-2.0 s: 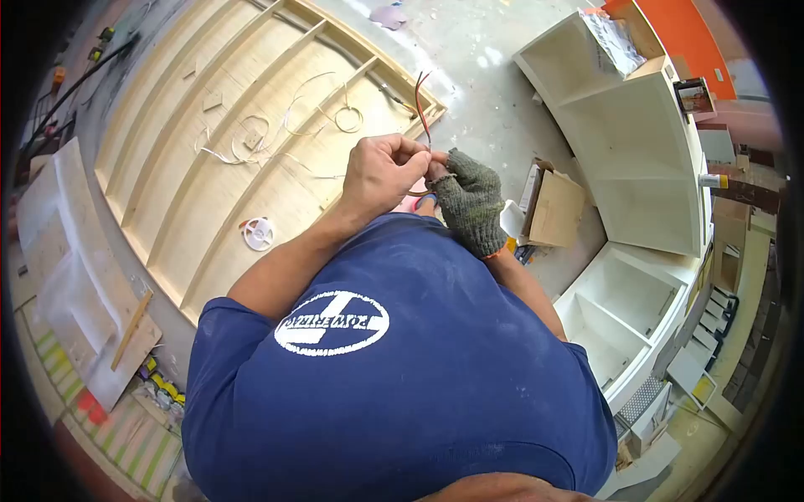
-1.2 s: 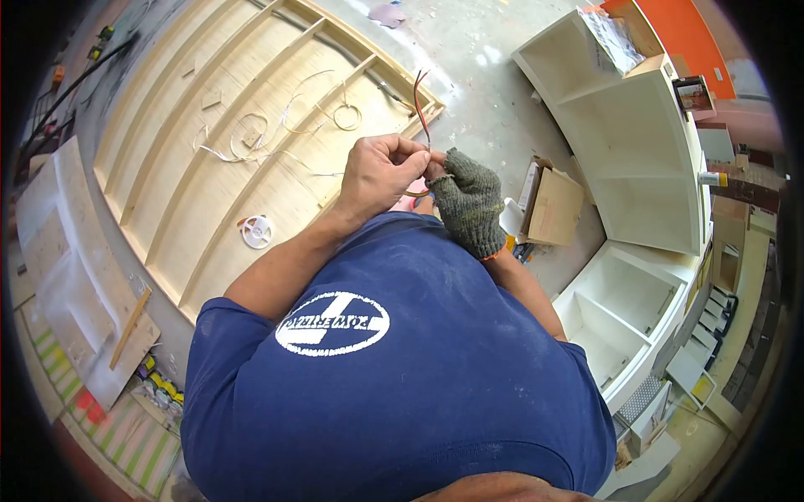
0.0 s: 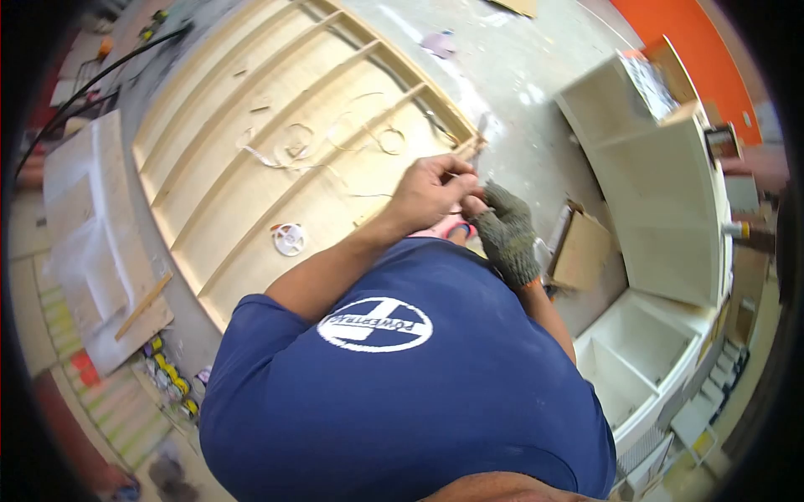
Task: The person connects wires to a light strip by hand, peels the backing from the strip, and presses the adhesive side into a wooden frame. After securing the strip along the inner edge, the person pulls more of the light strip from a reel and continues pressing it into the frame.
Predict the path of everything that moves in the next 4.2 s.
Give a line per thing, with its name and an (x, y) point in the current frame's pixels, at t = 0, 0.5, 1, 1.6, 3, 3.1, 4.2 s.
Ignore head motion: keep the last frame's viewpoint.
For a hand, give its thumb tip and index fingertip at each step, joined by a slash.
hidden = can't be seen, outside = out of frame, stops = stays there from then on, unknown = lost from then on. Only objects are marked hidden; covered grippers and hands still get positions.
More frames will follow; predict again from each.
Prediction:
LED light strip with red and black wires: (475, 169) (477, 202) (471, 200) (508, 265) (549, 374) stops
left hand: (473, 180)/(476, 181) (469, 200)/(472, 192) (461, 196)/(463, 191) (503, 265)/(505, 262) (544, 373)/(548, 376) stops
right hand: (467, 201)/(462, 199) (474, 194)/(478, 182) (525, 199)/(553, 174) (509, 278)/(505, 274) (555, 379)/(543, 373) stops

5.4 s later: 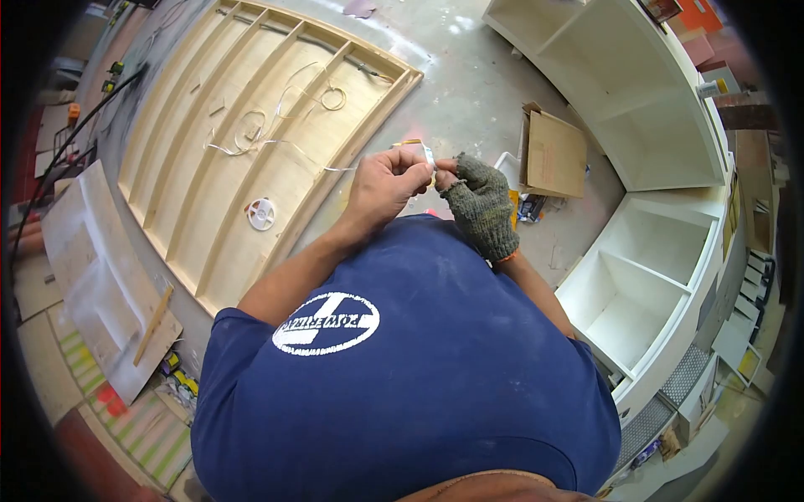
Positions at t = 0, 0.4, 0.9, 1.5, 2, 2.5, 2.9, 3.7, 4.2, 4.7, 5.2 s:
LED light strip with red and black wires: (428, 158) (425, 158) (423, 173) (400, 151) (420, 157) (422, 160) (418, 161) (420, 169) (422, 170) (416, 164) (417, 165)
left hand: (431, 167)/(430, 171) (425, 168)/(426, 178) (411, 167)/(410, 151) (406, 156)/(406, 155) (420, 157)/(423, 156) (416, 159)/(421, 151) (404, 154)/(407, 149) (414, 165)/(416, 163) (420, 170)/(420, 165) (409, 158)/(410, 156) (412, 158)/(411, 158)
right hand: (438, 173)/(432, 167) (433, 178)/(427, 171) (445, 177)/(435, 175) (469, 156)/(501, 136) (430, 164)/(426, 164) (431, 162)/(427, 170) (431, 170)/(431, 166) (425, 177)/(426, 177) (422, 181)/(423, 177) (427, 173)/(423, 172) (423, 173)/(424, 174)

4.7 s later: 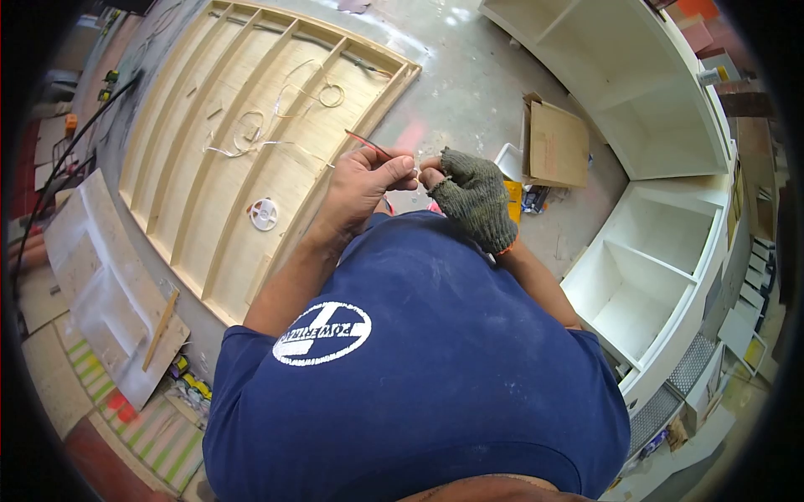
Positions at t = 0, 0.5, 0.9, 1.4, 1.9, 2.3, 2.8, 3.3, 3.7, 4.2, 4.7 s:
LED light strip with red and black wires: (416, 164) (417, 166) (423, 162) (411, 148) (411, 141) (409, 148) (404, 154) (406, 157) (406, 157) (412, 153) (414, 149)
left hand: (408, 159)/(410, 156) (412, 158)/(411, 158) (423, 159)/(421, 158) (404, 136)/(409, 133) (401, 141)/(396, 133) (407, 150)/(408, 151) (405, 155)/(408, 158) (404, 160)/(407, 163) (405, 158)/(410, 162) (410, 154)/(418, 156) (413, 151)/(418, 154)
right hand: (428, 173)/(424, 172) (424, 173)/(424, 175) (424, 173)/(427, 172) (425, 145)/(416, 136) (416, 151)/(410, 145) (412, 156)/(409, 147) (409, 167)/(404, 155) (410, 170)/(404, 159) (408, 174)/(403, 161) (414, 164)/(408, 152) (419, 161)/(411, 148)

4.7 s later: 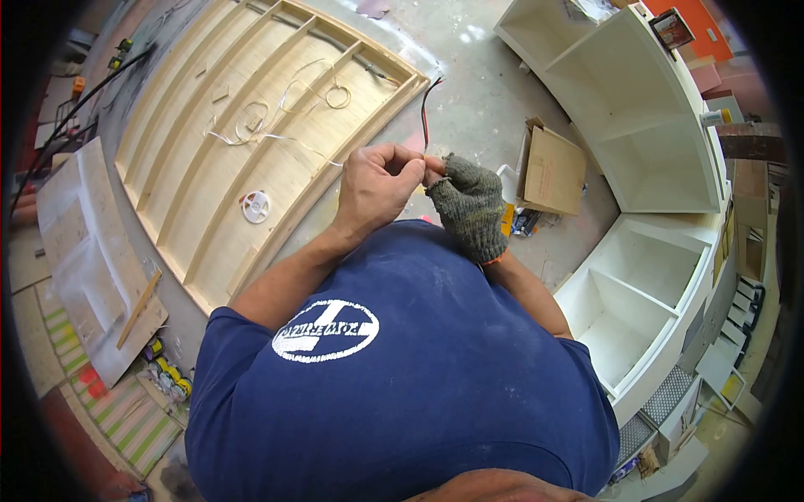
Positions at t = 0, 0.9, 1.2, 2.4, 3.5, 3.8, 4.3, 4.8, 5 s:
LED light strip with red and black wires: (425, 159) (425, 155) (423, 158) (428, 158) (432, 146) (433, 144) (435, 149) (440, 140) (440, 145)
left hand: (424, 161)/(428, 165) (419, 158)/(425, 162) (420, 157)/(424, 161) (425, 154)/(424, 160) (432, 150)/(430, 148) (433, 147)/(433, 148) (426, 145)/(423, 146) (438, 147)/(431, 140) (431, 147)/(432, 143)
right hand: (427, 172)/(421, 158) (427, 169)/(424, 156) (424, 163)/(420, 156) (431, 172)/(432, 168) (434, 155)/(429, 151) (434, 157)/(431, 146) (440, 155)/(431, 153) (441, 150)/(433, 149) (442, 145)/(430, 150)

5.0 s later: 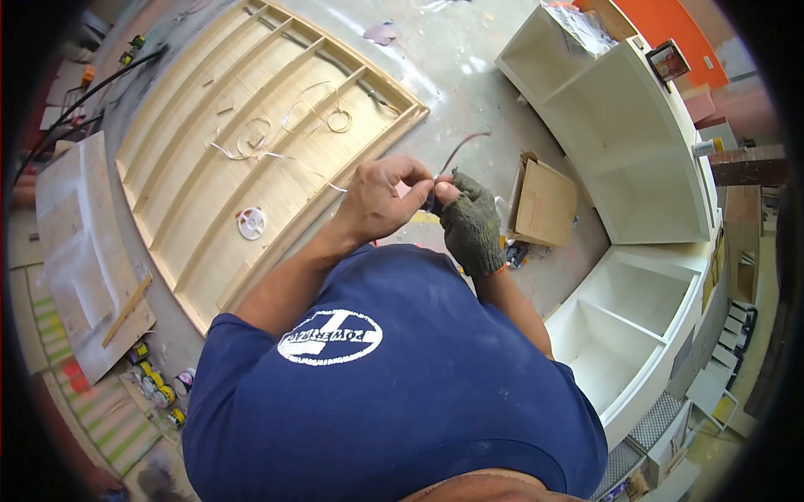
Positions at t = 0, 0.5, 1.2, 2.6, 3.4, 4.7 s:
LED light strip with red and black wires: (436, 182) (430, 186) (438, 186) (437, 180) (415, 218) (419, 219)
left hand: (427, 183)/(429, 180) (423, 199)/(425, 195) (433, 188)/(427, 185) (428, 186)/(428, 184) (404, 216)/(408, 210) (397, 200)/(398, 196)
right hand: (438, 182)/(426, 185) (436, 185)/(428, 201) (442, 183)/(439, 192) (455, 177)/(444, 176) (420, 222)/(417, 215) (430, 232)/(425, 227)

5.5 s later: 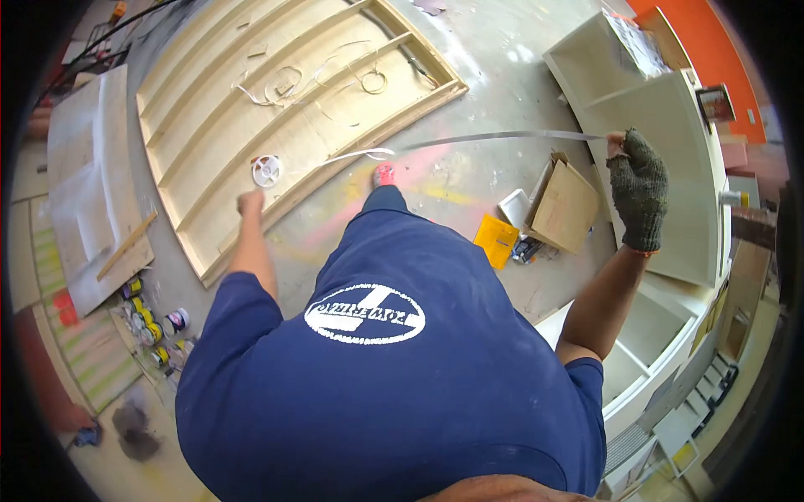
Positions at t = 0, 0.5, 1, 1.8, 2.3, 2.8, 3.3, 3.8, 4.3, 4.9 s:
LED light strip with red and black wires: (484, 136) (390, 36) outside outside outside outside outside (480, 29) (462, 82) (455, 87)
left hand: (260, 188)/(258, 196) (342, 137)/(345, 141) outside outside outside outside (494, 4)/(496, 8) (477, 38)/(477, 44) (454, 89)/(453, 92) (447, 98)/(449, 94)
right hand: (615, 144)/(610, 138) outside unknown

